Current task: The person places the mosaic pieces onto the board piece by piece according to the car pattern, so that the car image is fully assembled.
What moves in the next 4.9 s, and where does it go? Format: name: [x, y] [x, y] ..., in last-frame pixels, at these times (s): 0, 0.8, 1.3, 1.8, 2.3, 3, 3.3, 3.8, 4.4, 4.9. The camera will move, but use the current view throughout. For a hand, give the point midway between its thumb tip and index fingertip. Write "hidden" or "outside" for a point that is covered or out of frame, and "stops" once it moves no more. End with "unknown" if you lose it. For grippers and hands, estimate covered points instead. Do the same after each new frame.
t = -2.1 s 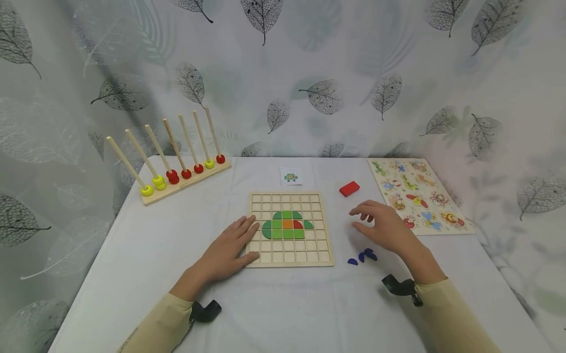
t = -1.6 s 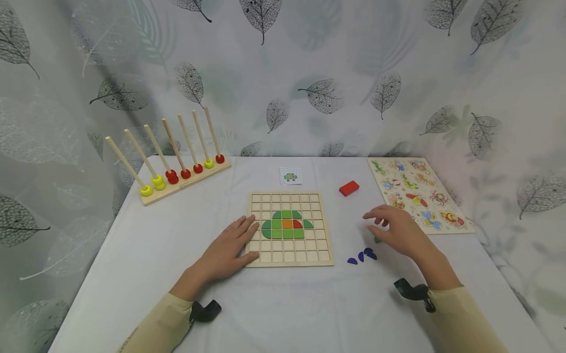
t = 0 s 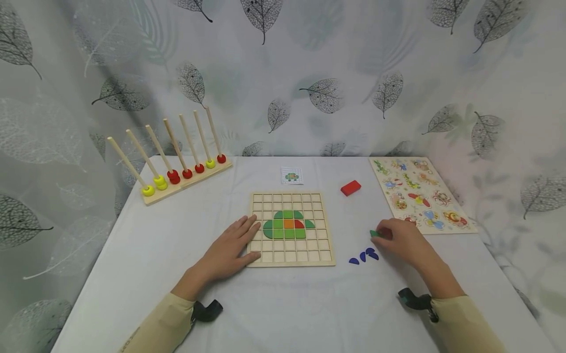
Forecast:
green quarter-circle mosaic piece: [374, 233] [374, 236] [368, 237] [366, 236] [364, 237] [362, 235] [358, 232] [351, 228] [341, 227] [330, 227]
right hand: [376, 240] [376, 239] [369, 239] [365, 240] [364, 240] [362, 238] [359, 237] [352, 232] [341, 231] [330, 232]

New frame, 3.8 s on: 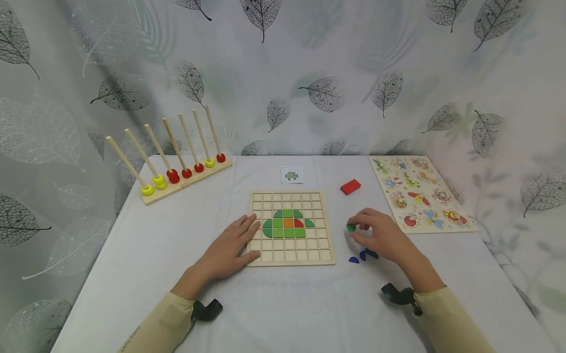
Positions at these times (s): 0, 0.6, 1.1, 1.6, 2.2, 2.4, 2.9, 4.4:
green quarter-circle mosaic piece: [351, 227] [341, 226] [330, 227] [322, 228] [314, 228] [312, 228] [311, 231] [309, 233]
right hand: [352, 231] [340, 230] [330, 231] [323, 232] [314, 232] stops

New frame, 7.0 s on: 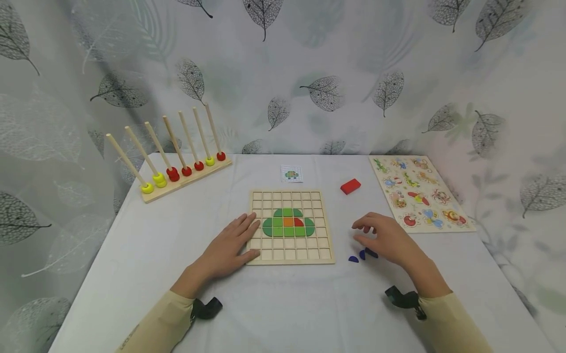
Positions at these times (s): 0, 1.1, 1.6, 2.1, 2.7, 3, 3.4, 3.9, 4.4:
blue semicircle mosaic piece: [368, 250] [368, 248] [366, 243] [365, 242] [358, 235] [353, 233] [343, 231] [329, 230] [316, 230]
right hand: [356, 235] [370, 248] [368, 243] [368, 244] [361, 237] [356, 235] [345, 233] [331, 232] [319, 233]

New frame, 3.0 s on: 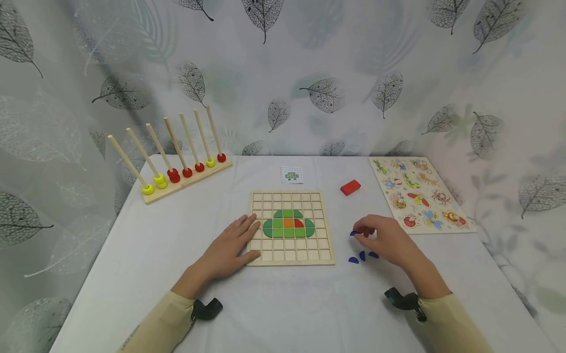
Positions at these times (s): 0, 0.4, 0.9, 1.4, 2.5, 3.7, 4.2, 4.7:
blue semicircle mosaic piece: [353, 233] [343, 231] [329, 230] [316, 231] [301, 241] stops
right hand: [356, 236] [345, 234] [331, 233] [319, 234] [303, 244] [302, 244] [304, 242] [316, 234]

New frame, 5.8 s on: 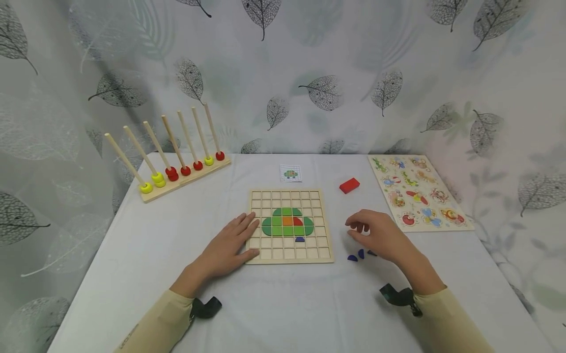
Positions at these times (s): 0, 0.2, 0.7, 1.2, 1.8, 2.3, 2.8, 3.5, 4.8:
blue semicircle mosaic piece: [352, 258] [352, 258] [352, 258] [351, 257] [349, 255] [344, 250] [343, 249] [335, 241] [311, 239]
right hand: [350, 231] [355, 232] [354, 246] [350, 258] [350, 253] [346, 255] [346, 253] [336, 246] [312, 245]

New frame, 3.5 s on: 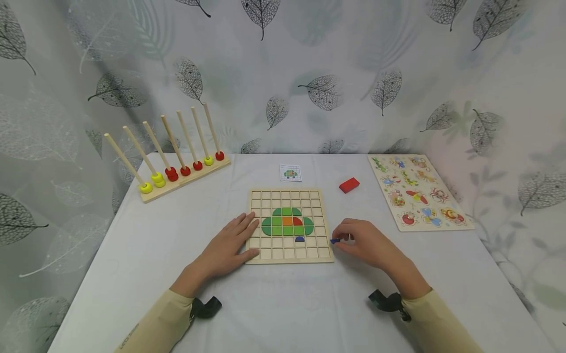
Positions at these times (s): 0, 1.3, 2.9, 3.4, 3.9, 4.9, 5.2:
blue semicircle mosaic piece: [334, 241] [311, 239] [300, 243] stops
right hand: [336, 245] [312, 245] [300, 244] [301, 245] [301, 245] [324, 234] [335, 233]

